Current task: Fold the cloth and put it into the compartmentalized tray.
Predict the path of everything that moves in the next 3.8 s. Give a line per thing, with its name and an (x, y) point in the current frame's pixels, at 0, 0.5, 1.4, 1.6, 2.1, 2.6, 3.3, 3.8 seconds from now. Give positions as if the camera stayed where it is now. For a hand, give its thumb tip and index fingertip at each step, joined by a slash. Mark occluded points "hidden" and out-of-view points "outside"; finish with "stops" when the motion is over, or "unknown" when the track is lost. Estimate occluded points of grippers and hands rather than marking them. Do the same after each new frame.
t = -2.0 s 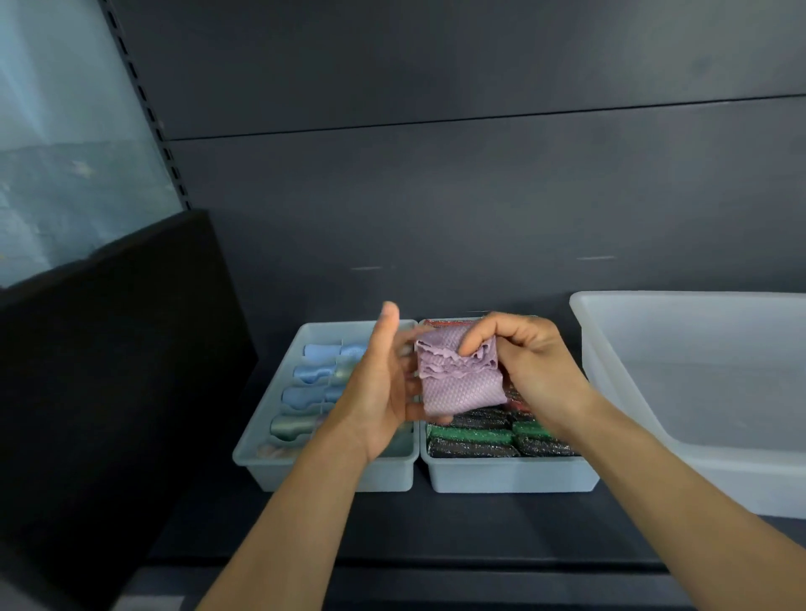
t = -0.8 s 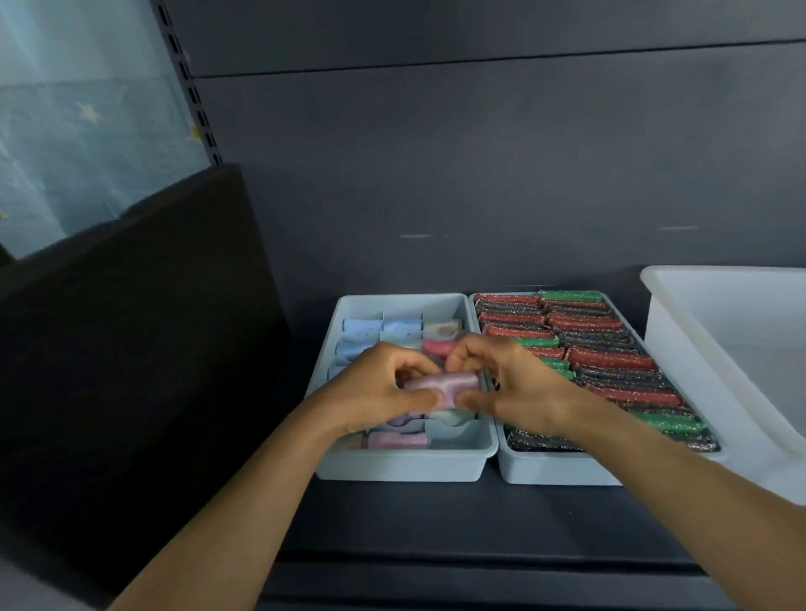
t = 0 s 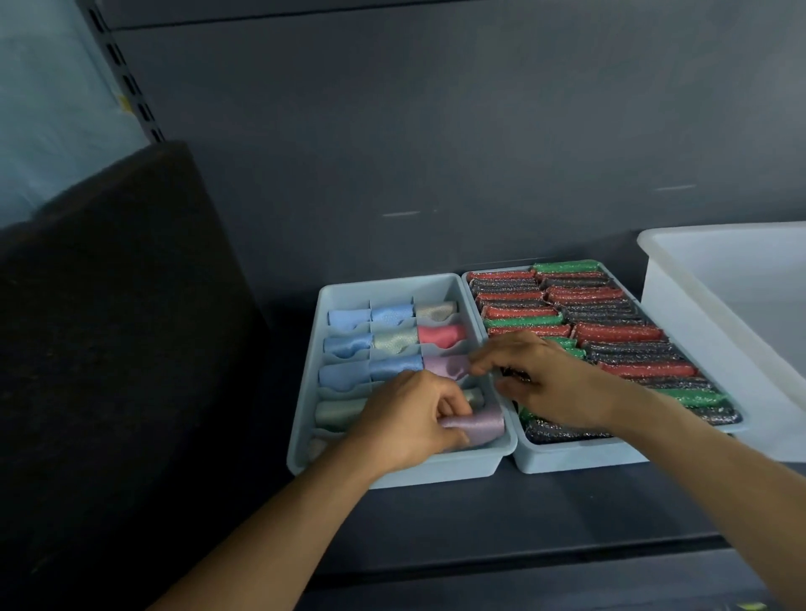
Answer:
left hand: (465, 434)/(467, 421) (467, 432)/(472, 428) (459, 503)/(456, 448) (444, 467)/(448, 437) (433, 466)/(423, 430) (407, 409)/(421, 386) (414, 393)/(411, 384) (447, 439)/(443, 425)
right hand: (497, 382)/(462, 374) (474, 432)/(472, 429) (472, 496)/(450, 440) (490, 460)/(461, 434) (458, 478)/(462, 459) (439, 401)/(449, 399) (425, 356)/(435, 358) (455, 420)/(447, 411)

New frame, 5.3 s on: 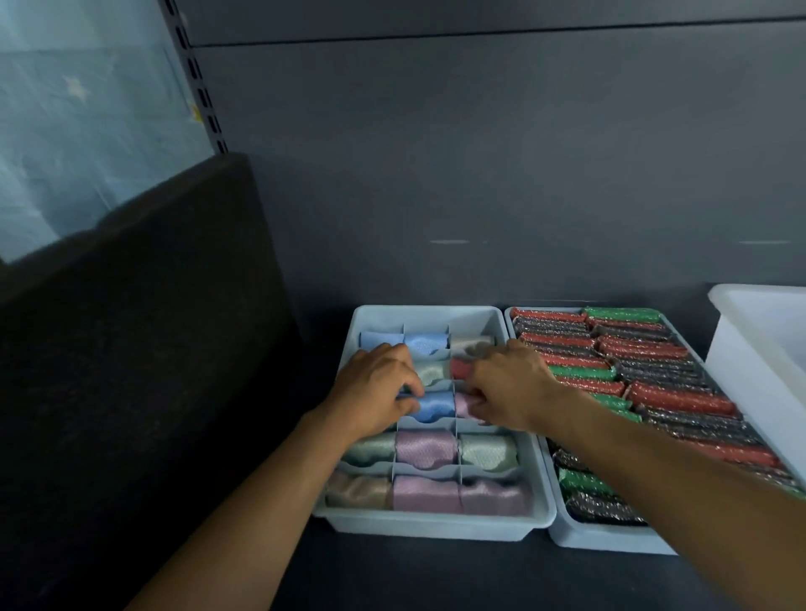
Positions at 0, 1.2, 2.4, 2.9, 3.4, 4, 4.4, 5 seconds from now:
left hand: (426, 402)/(426, 390) (382, 391)/(393, 378) (601, 347)/(574, 311) (619, 401)/(615, 357) (648, 391)/(637, 385) (663, 423)/(630, 366) (701, 479)/(667, 404) (667, 484)/(654, 474)
right hand: (468, 398)/(470, 388) (429, 396)/(435, 402) (620, 353)/(602, 318) (667, 389)/(666, 394) (668, 393)/(659, 387) (668, 422)/(631, 366) (736, 495)/(726, 489) (728, 498)/(721, 501)

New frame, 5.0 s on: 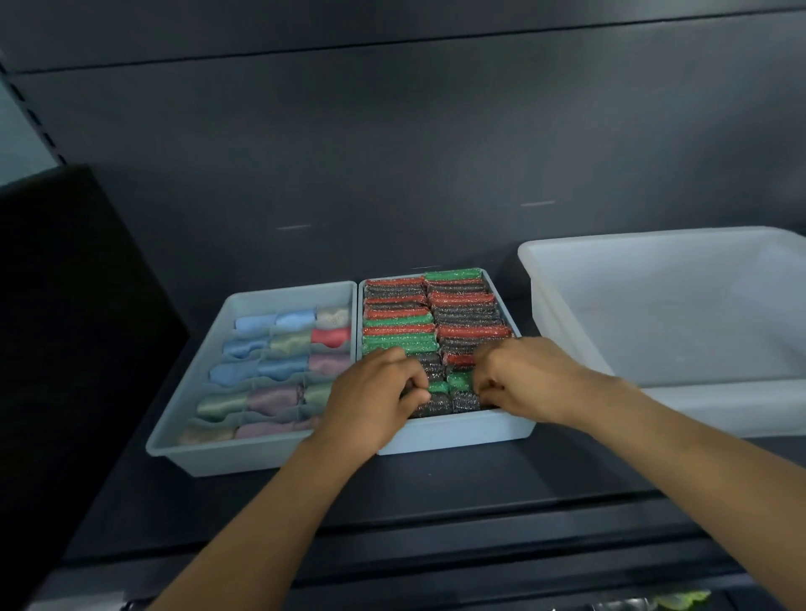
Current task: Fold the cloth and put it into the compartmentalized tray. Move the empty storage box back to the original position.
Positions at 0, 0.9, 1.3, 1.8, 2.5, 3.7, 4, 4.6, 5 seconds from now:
large white plastic storage box: (680, 330) (680, 330) (680, 330) (680, 330) (763, 374) (769, 603) outside outside hidden
left hand: (434, 386)/(429, 382) (409, 382)/(397, 341) (345, 408)/(323, 440) (372, 419)/(372, 406) (477, 392)/(468, 354) outside outside outside outside
right hand: (480, 390)/(480, 394) (430, 385)/(411, 353) (431, 430)/(427, 392) (423, 416)/(431, 358) (694, 481)/(676, 436) outside outside unknown

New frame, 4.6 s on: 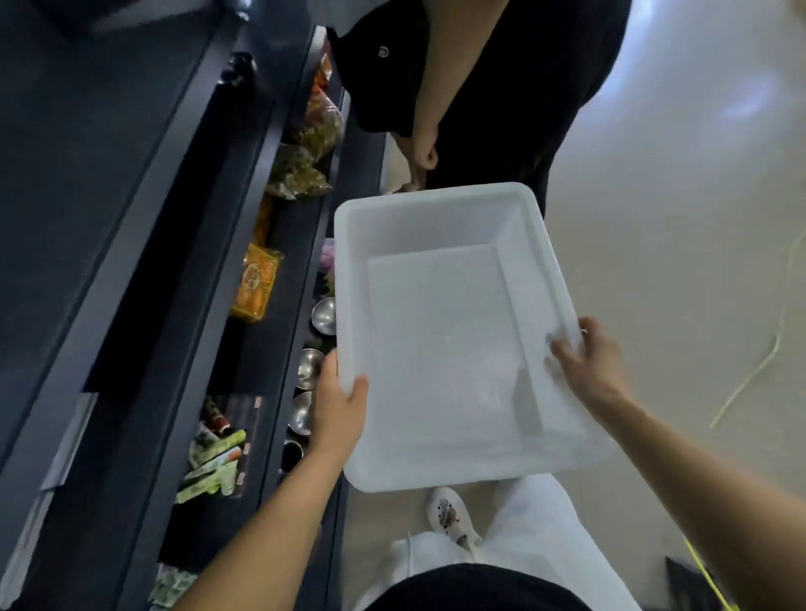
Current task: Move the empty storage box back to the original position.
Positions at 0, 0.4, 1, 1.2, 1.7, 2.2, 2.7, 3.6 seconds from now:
large white plastic storage box: (456, 340) (628, 326) outside outside outside outside outside outside
left hand: (362, 378)/(357, 351) (504, 320)/(505, 296) (746, 148)/(734, 144) (795, 75)/(789, 69) outside outside outside outside
right hand: (551, 338)/(563, 328) (718, 377)/(732, 373) outside outside outside outside outside outside

